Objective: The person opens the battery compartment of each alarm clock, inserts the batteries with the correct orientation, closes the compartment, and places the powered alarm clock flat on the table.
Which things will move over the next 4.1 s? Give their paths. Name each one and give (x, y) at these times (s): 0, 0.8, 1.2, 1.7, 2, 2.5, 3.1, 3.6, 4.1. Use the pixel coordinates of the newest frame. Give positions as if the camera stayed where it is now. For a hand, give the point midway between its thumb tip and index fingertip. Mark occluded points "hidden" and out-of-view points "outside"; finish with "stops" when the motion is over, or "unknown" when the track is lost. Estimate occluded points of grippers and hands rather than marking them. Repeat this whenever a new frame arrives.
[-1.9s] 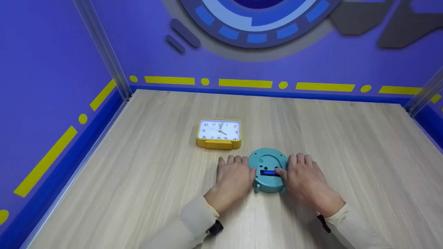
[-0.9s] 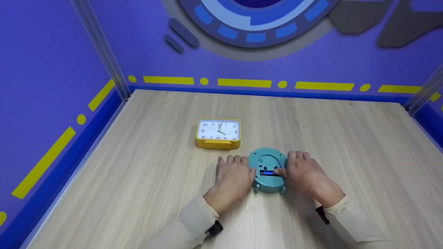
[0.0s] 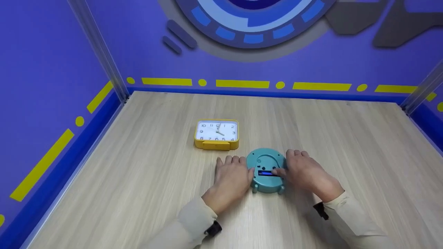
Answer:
right hand: (284, 170) (294, 165) (301, 160) (310, 157) (308, 160) (308, 163) stops

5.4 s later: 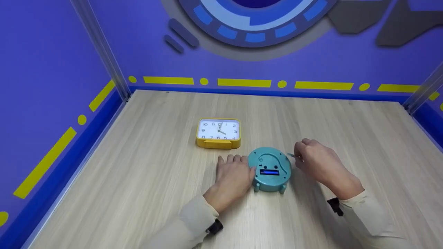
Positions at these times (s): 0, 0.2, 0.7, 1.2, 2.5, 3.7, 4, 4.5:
teal battery cover: (292, 156) (288, 157) (279, 162) (270, 168) (266, 171) stops
right hand: (300, 160) (297, 161) (287, 166) (279, 172) (273, 175) (274, 171) (278, 166) (283, 170)

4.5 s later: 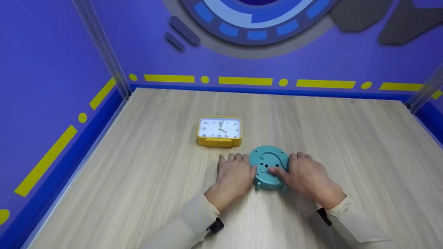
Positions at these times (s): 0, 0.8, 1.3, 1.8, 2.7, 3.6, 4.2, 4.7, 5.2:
round teal alarm clock: (269, 167) (269, 167) (269, 167) (270, 167) (272, 166) (274, 162) (275, 161) (276, 160) (280, 160)
teal battery cover: (269, 170) (269, 171) (269, 170) (270, 170) (275, 168) (280, 165) hidden hidden hidden
left hand: (253, 164) (253, 165) (253, 165) (252, 165) (254, 169) (260, 158) (265, 157) (269, 158) (273, 162)
right hand: (284, 169) (284, 172) (284, 171) (291, 170) (294, 169) (289, 163) stops

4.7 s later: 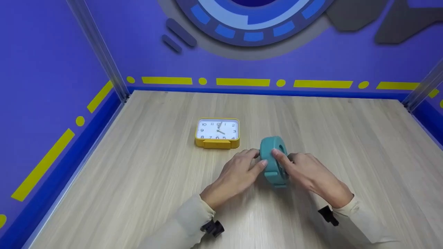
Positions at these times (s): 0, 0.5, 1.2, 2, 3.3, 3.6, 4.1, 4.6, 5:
left hand: (267, 159) (271, 163) (273, 162) (274, 167) (260, 170) stops
right hand: (284, 165) (286, 163) (288, 157) (285, 150) (296, 159) (295, 164) (293, 166) (294, 170) (293, 172)

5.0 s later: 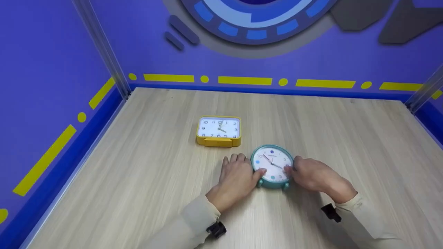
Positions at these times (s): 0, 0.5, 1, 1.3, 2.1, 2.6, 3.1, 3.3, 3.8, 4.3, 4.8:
round teal alarm clock: (272, 165) (272, 166) (272, 164) (273, 163) (279, 154) (283, 149) (286, 144) (287, 142) (289, 138) (290, 135) (292, 134)
left hand: (258, 169) (258, 170) (258, 169) (260, 167) (266, 157) (271, 152) (273, 146) (274, 144) (276, 140) (278, 138) (280, 136)
right hand: (294, 172) (294, 175) (294, 174) (295, 172) (300, 161) (304, 156) (306, 150) (307, 146) (309, 141) (311, 137) (312, 135)

